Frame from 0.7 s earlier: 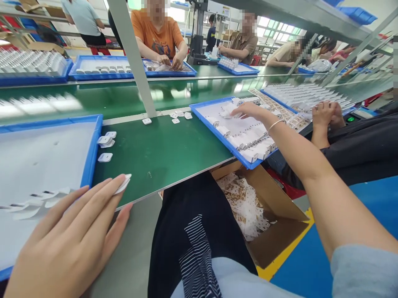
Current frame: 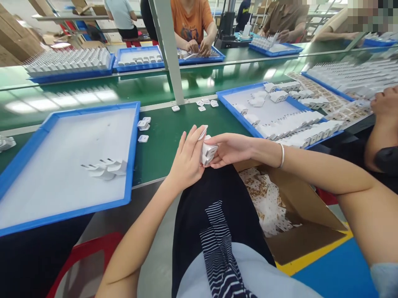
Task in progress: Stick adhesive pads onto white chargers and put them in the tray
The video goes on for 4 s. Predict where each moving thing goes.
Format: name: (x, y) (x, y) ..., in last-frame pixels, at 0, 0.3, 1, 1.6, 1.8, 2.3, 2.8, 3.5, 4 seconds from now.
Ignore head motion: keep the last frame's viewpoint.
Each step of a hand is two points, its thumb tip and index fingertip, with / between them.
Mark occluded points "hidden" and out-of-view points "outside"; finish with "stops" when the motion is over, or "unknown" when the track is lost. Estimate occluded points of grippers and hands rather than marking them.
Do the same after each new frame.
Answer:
second bunch of white chargers: (208, 151) (197, 152) (195, 157) (188, 163) (189, 167) (191, 172) stops
white square adhesive pad: (203, 133) (193, 134) (195, 142) (197, 148) (207, 148) (201, 164) (201, 166) (199, 163) (199, 167)
left hand: (207, 159)/(208, 132) (200, 155)/(198, 134) (202, 161)/(202, 145) (203, 170)/(198, 155) (200, 170)/(198, 153) (200, 171)/(198, 154) (200, 174)/(201, 157) (200, 172)/(199, 156) (206, 181)/(202, 161)
right hand: (201, 142)/(203, 153) (189, 139)/(192, 150) (191, 125)/(199, 155) (203, 150)/(207, 155) (209, 150)/(214, 158) (204, 167)/(210, 172) (204, 171)/(213, 175) (197, 167)/(211, 171) (207, 166)/(215, 175)

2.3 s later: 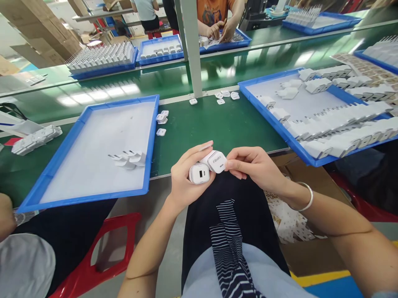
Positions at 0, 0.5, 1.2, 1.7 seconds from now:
left hand: (215, 169)/(216, 151) (216, 172)/(218, 154) (215, 169)/(216, 153) (221, 180)/(219, 158)

